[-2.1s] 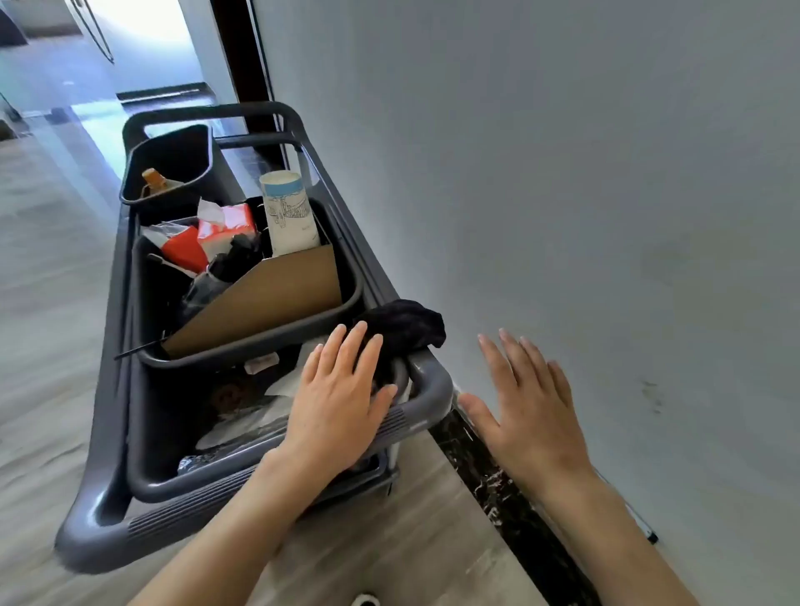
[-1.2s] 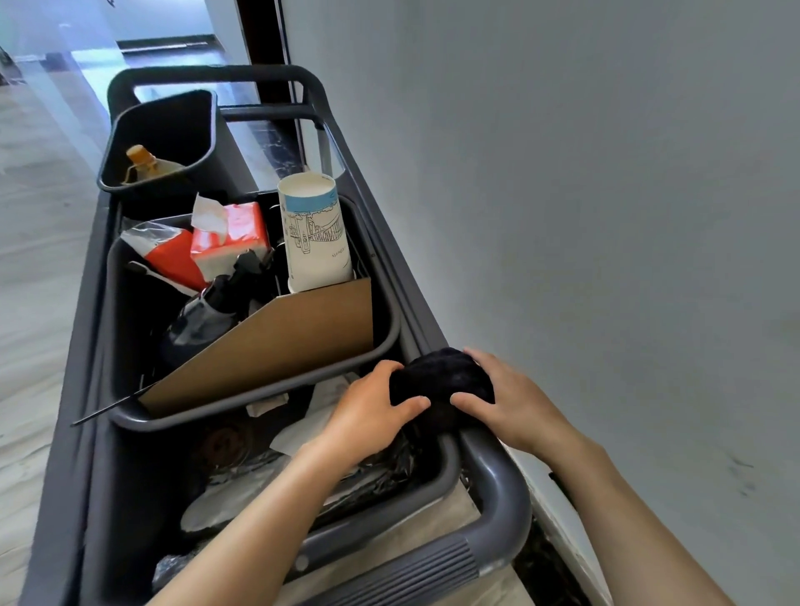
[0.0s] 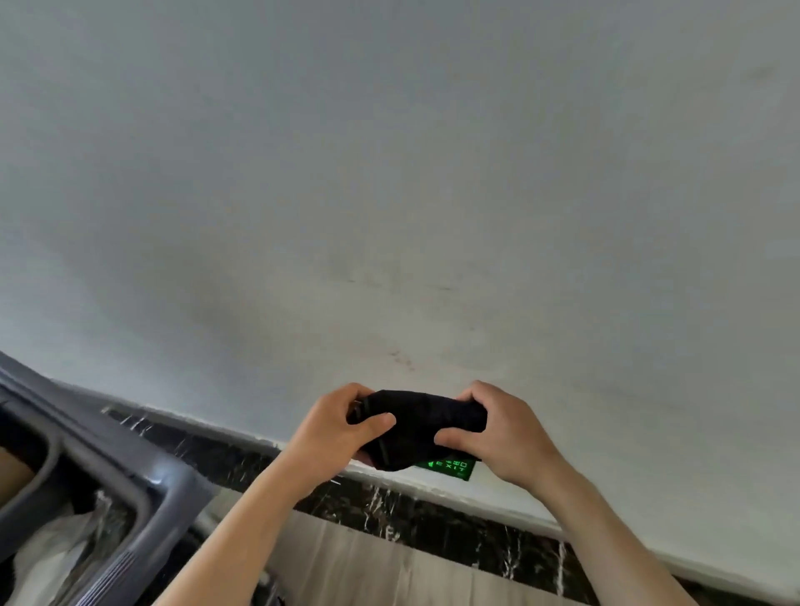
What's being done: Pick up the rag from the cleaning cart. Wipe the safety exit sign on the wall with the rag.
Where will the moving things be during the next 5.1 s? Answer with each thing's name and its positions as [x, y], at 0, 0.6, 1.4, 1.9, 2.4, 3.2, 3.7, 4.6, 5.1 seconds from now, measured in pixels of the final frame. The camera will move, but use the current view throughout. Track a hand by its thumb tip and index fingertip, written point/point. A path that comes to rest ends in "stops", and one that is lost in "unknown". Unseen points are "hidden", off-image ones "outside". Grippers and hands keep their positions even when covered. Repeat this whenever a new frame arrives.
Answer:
black rag: [415, 427] [450, 461] [423, 484] [443, 478] [447, 479] [386, 432] [393, 436] [453, 454] [462, 478]
left hand: [392, 417]/[386, 410] [430, 448]/[428, 441] [411, 472]/[415, 467] [404, 430]/[402, 415] [428, 382]/[438, 368] stops
right hand: [435, 438]/[458, 420] [464, 468]/[477, 456] [428, 494]/[434, 475] [446, 483]/[446, 469] [451, 471]/[443, 460] [380, 442]/[377, 422] [388, 444]/[386, 423] [458, 471]/[453, 444] [464, 486]/[462, 465]

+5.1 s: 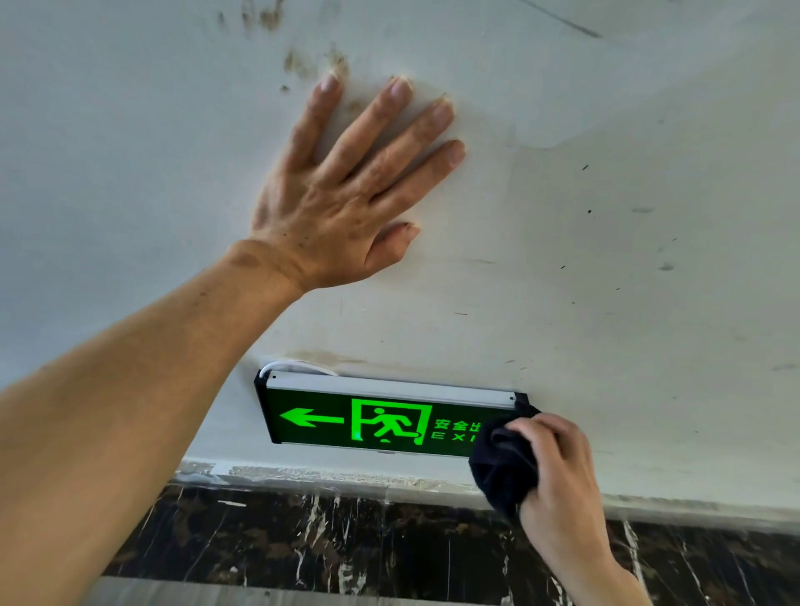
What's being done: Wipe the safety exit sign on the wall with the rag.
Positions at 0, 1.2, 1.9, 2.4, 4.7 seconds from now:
black rag: [505, 462] [533, 428] [499, 473] [475, 502] [497, 471]
left hand: [414, 204]/[449, 119] [414, 204]/[448, 121] [409, 202]/[443, 123] [411, 202]/[443, 123] [407, 204]/[434, 128]
right hand: [513, 481]/[507, 432] [525, 427]/[541, 397] [502, 478]/[498, 452] [524, 473]/[480, 469] [528, 450]/[548, 439]

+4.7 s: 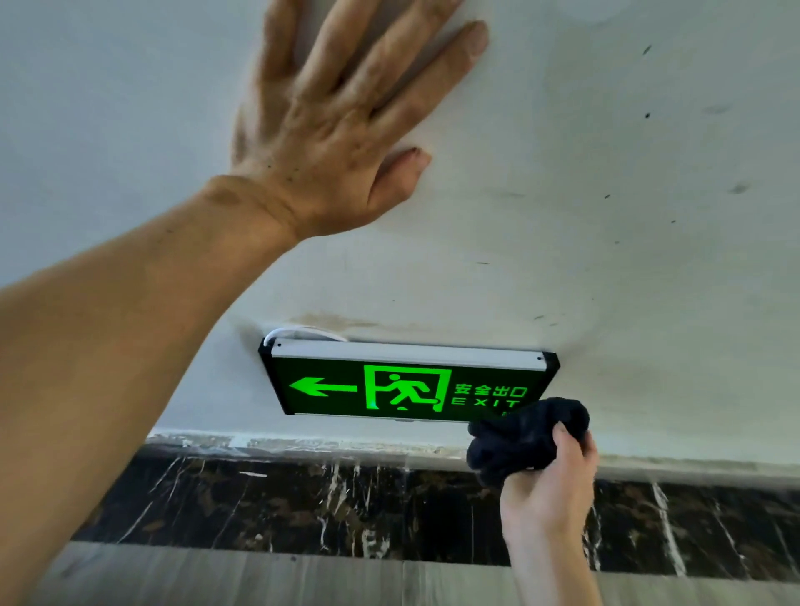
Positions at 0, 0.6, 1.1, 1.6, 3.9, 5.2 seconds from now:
black rag: [525, 437] [411, 398] [277, 385] [457, 457] hidden [270, 432]
left hand: [416, 128]/[447, 16] [418, 126]/[442, 31] [419, 132]/[442, 54] [419, 130]/[454, 25] unknown
right hand: [559, 414]/[582, 402] [398, 379]/[432, 369] [257, 376]/[281, 363] [474, 431]/[499, 425] unknown

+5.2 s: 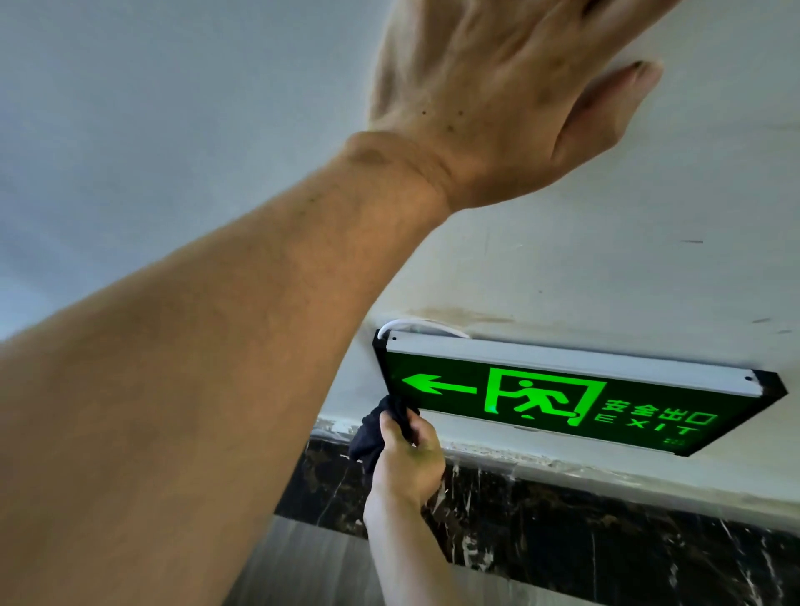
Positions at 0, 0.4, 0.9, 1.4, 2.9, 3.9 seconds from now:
black rag: [378, 429] [396, 473] [585, 558] outside [318, 400] [376, 395]
left hand: [619, 42]/outside [632, 35]/outside [622, 79]/outside [694, 572]/[686, 469] [318, 392]/[306, 384] [366, 402]/[388, 391]
right hand: [382, 415]/[395, 408] [398, 463]/[410, 446] [570, 546]/[594, 523] outside [548, 96]/outside [545, 83]/outside

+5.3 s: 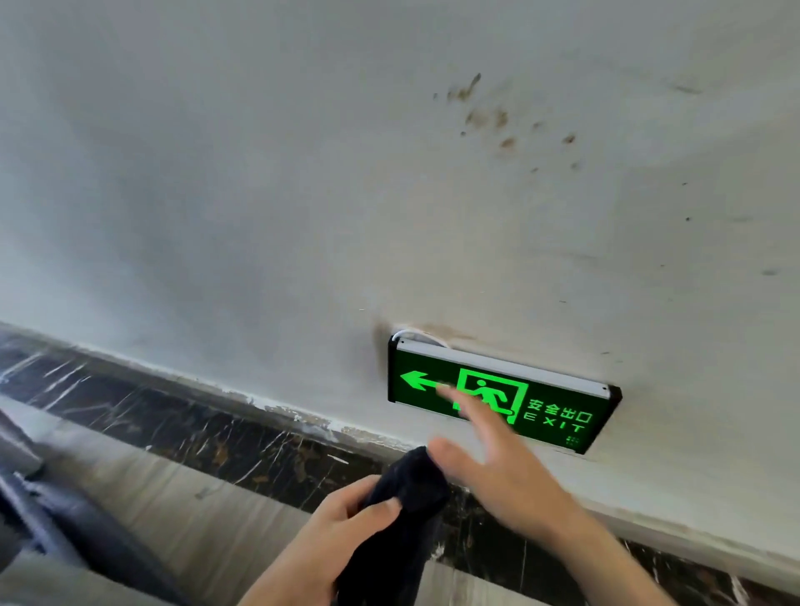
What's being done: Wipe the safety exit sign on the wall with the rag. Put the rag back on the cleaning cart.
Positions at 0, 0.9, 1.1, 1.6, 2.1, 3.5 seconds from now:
black rag: [398, 525] [513, 524] [537, 487] hidden hidden hidden
left hand: [404, 508]/[411, 492] [484, 509]/[483, 478] [489, 449]/[504, 441] unknown
right hand: [425, 442]/[426, 385] [552, 513]/[551, 498] [592, 479]/[586, 462] unknown

